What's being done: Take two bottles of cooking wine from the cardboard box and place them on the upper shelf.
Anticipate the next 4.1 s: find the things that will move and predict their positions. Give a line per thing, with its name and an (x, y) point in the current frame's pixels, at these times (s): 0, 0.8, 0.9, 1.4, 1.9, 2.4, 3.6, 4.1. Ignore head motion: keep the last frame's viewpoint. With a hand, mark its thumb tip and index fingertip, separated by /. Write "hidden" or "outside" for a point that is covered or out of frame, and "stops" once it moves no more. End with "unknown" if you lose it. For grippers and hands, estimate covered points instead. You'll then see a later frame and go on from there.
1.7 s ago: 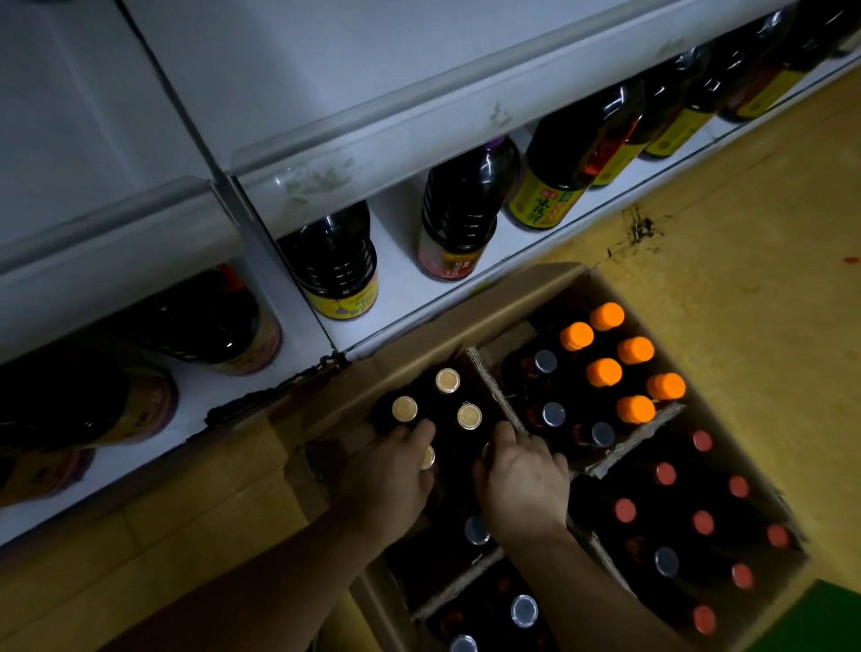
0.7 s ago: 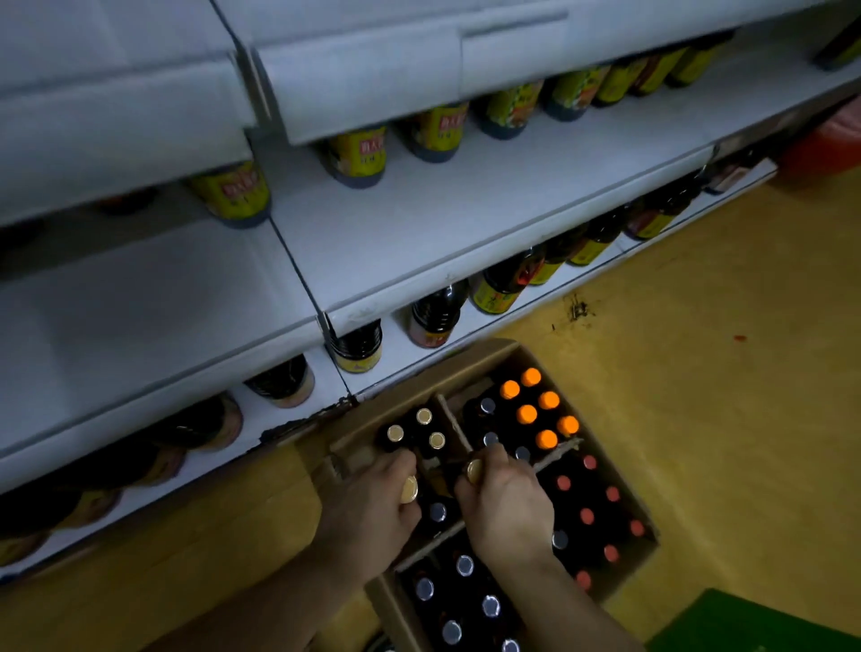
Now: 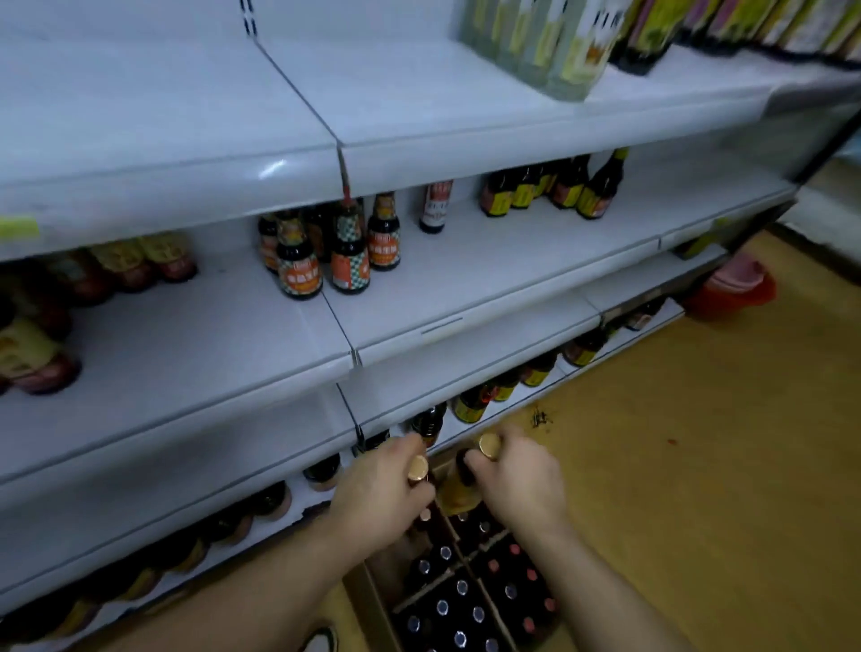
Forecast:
yellow-label cooking wine bottle with gold cap: (418, 487) (315, 460) (281, 477) outside hidden hidden hidden hidden
yellow-label cooking wine bottle with gold cap: (467, 477) (448, 418) (423, 425) outside hidden hidden hidden hidden
left hand: (430, 480)/(423, 465) (355, 374)/(343, 348) (320, 386)/(306, 357) outside unknown
right hand: (470, 449)/(491, 447) (452, 315)/(498, 330) (419, 318)/(470, 331) outside unknown

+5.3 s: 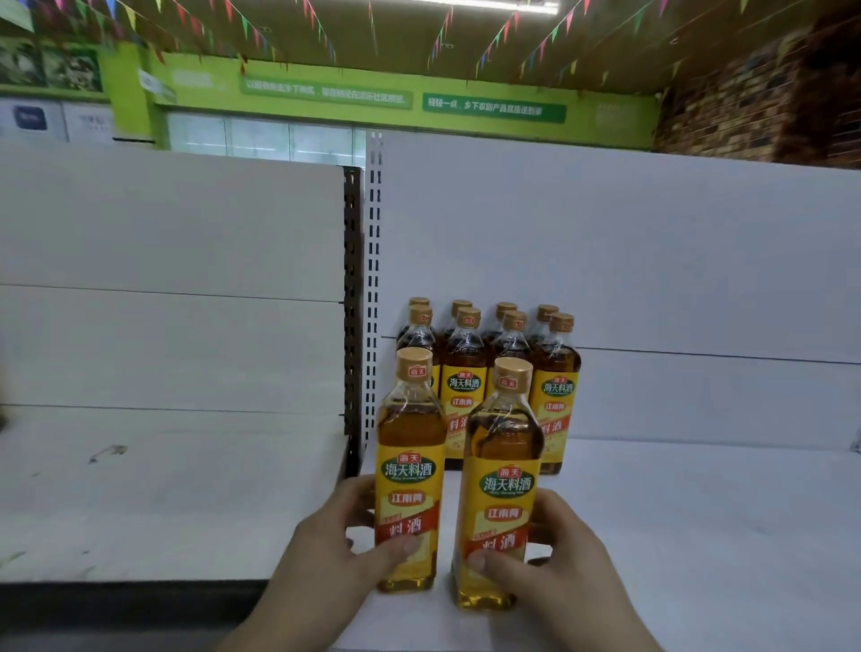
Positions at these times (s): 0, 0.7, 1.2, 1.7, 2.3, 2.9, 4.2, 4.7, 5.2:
yellow-label cooking wine bottle with gold cap: (409, 477) (416, 452) (416, 435) (416, 421) (417, 416) (418, 414) (414, 394) (414, 394) hidden
yellow-label cooking wine bottle with gold cap: (499, 491) (485, 456) (481, 436) (473, 420) (469, 412) (466, 409) (479, 428) hidden hidden
left hand: (423, 533)/(391, 483) (426, 503)/(405, 467) (426, 474)/(406, 448) (425, 456)/(410, 434) (420, 452)/(410, 431) (419, 450)/(409, 432) (632, 563)/(614, 543) outside outside
right hand: (465, 556)/(499, 496) (459, 505)/(490, 466) (462, 477)/(486, 447) (457, 458)/(478, 430) (457, 449)/(471, 426) (455, 449)/(465, 427) (739, 588)/(729, 590) outside unknown

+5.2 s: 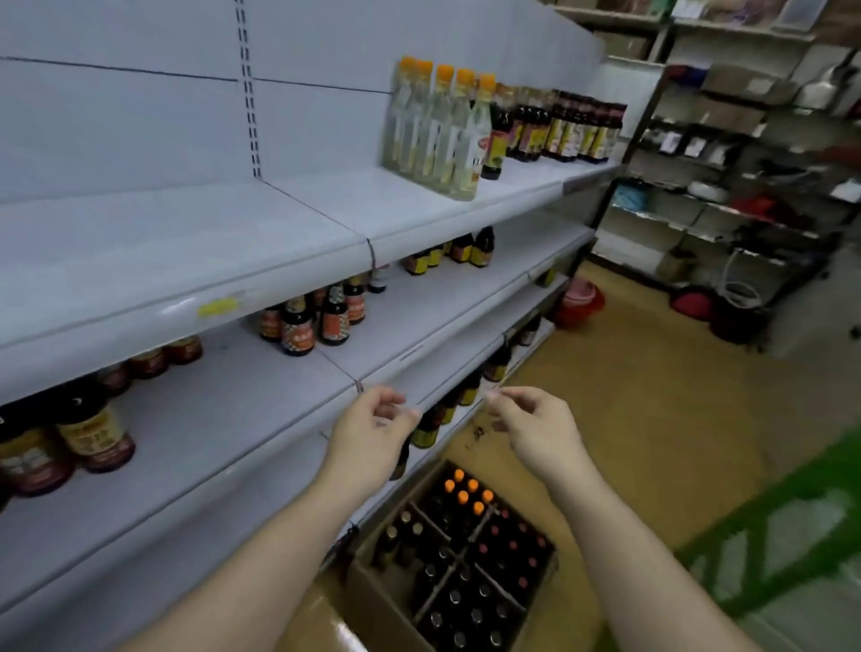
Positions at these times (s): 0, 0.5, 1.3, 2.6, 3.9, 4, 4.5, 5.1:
yellow-label cooking wine bottle with gold cap: (389, 540) (389, 540) (389, 540) (397, 543) (425, 454) (429, 439) (457, 382) (486, 305)
yellow-label cooking wine bottle with gold cap: (414, 535) (414, 535) (414, 535) (422, 535) (450, 448) (456, 436) (492, 371) (537, 294)
left hand: (415, 402)/(407, 400) (431, 404)/(425, 400) (410, 522)/(405, 519) (405, 547)/(400, 539) (430, 461)/(423, 455) (436, 447)/(429, 439) (463, 355)/(450, 350) (495, 242)/(484, 241)
right hand: (490, 386)/(488, 394) (481, 401)/(482, 403) (432, 517)/(434, 511) (419, 536)/(420, 527) (451, 445)/(455, 443) (456, 431)/(462, 429) (487, 343)/(502, 345) (531, 225)/(550, 232)

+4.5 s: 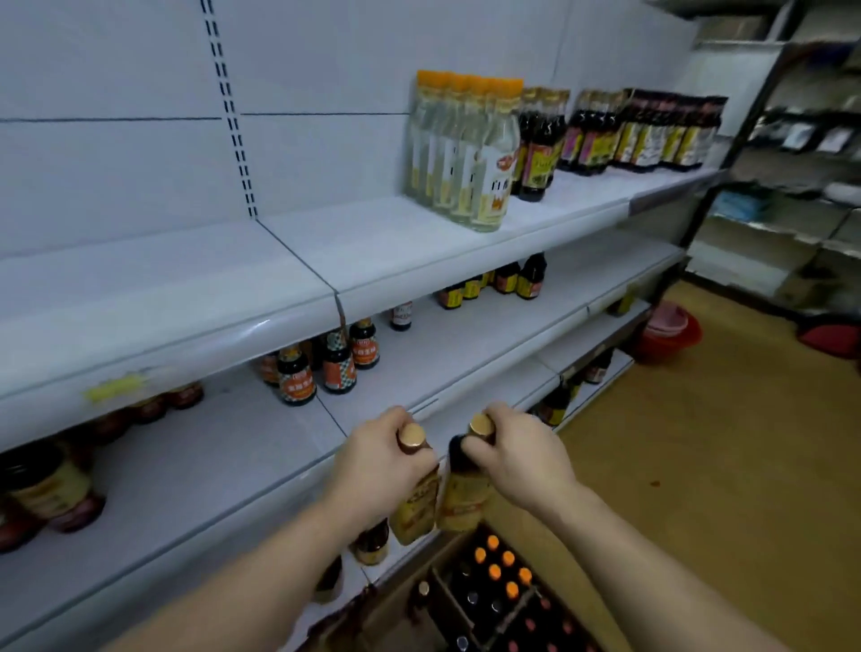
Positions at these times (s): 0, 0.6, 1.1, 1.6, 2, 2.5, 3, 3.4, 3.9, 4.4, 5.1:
yellow-label cooking wine bottle with gold cap: (414, 491) (403, 419) (276, 458) outside hidden hidden hidden hidden hidden outside outside
yellow-label cooking wine bottle with gold cap: (467, 479) (491, 401) (405, 416) outside hidden hidden hidden outside outside outside outside
left hand: (429, 451)/(413, 442) (424, 326)/(407, 324) (284, 341)/(263, 338) outside unknown
right hand: (463, 437)/(486, 440) (482, 299)/(519, 308) (376, 297)/(418, 300) outside unknown

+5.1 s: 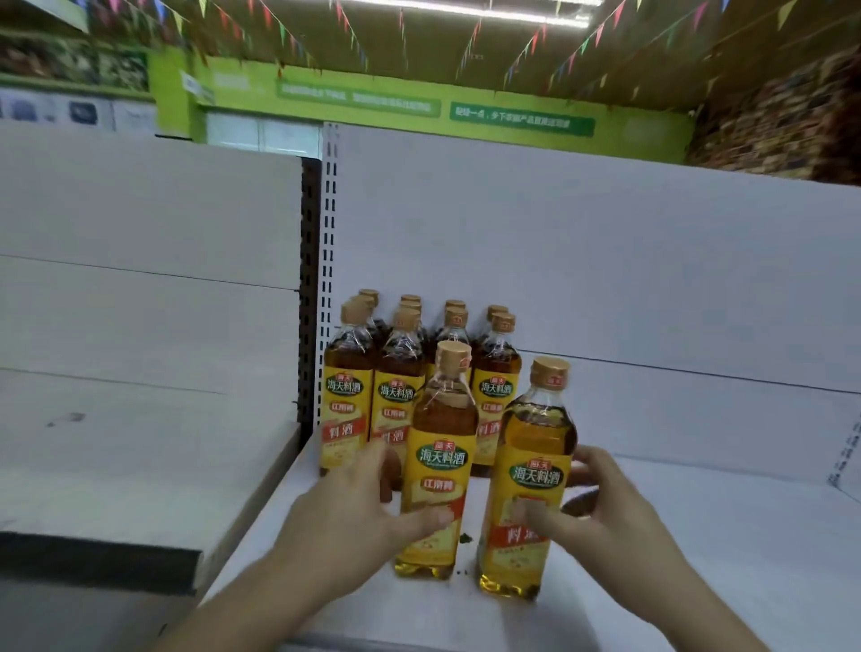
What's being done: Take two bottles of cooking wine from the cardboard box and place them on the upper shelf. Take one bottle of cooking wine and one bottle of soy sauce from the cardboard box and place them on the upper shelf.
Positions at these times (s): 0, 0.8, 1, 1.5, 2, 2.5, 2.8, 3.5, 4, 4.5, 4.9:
yellow-label cooking wine bottle with gold cap: (437, 468) (444, 454) (446, 446) (451, 429) (449, 419) stops
yellow-label cooking wine bottle with gold cap: (526, 484) (524, 465) (521, 455) (513, 436) (504, 424) (497, 418) stops
left hand: (461, 505)/(413, 468) (452, 510)/(419, 484) (454, 499)/(421, 474) (457, 477)/(426, 466) (454, 467)/(423, 469) (449, 460)/(420, 469) (445, 456)/(418, 479) (426, 469)/(413, 497) (396, 460)/(394, 463) (446, 477)/(447, 476) (655, 608)/(642, 602)
right hand: (512, 505)/(547, 453) (502, 503)/(529, 465) (501, 493)/(527, 456) (495, 468)/(513, 444) (488, 454)/(497, 435) (484, 447)/(491, 431) (483, 447)/(490, 430) (485, 456)/(499, 444) (448, 474)/(452, 473) (516, 506)/(520, 521) outside

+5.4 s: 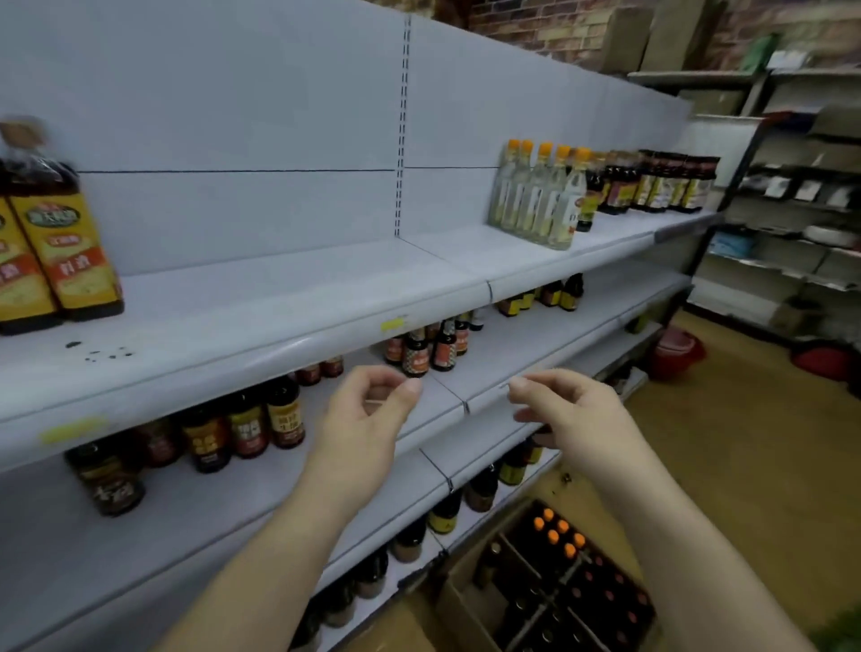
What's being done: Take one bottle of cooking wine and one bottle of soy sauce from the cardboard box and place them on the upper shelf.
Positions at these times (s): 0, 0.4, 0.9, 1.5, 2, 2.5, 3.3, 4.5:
left hand: (412, 376)/(408, 377) (554, 403)/(544, 407) (596, 393)/(586, 397) (561, 438)/(553, 438) (542, 516)/(537, 514) (512, 548)/(509, 548) (504, 558)/(498, 545) (509, 563)/(504, 554)
right hand: (514, 375)/(510, 379) (663, 425)/(653, 430) (670, 408)/(667, 414) (623, 458)/(623, 460) (592, 539)/(594, 538) (554, 566)/(554, 564) (521, 601)/(517, 589) (562, 558)/(568, 551)

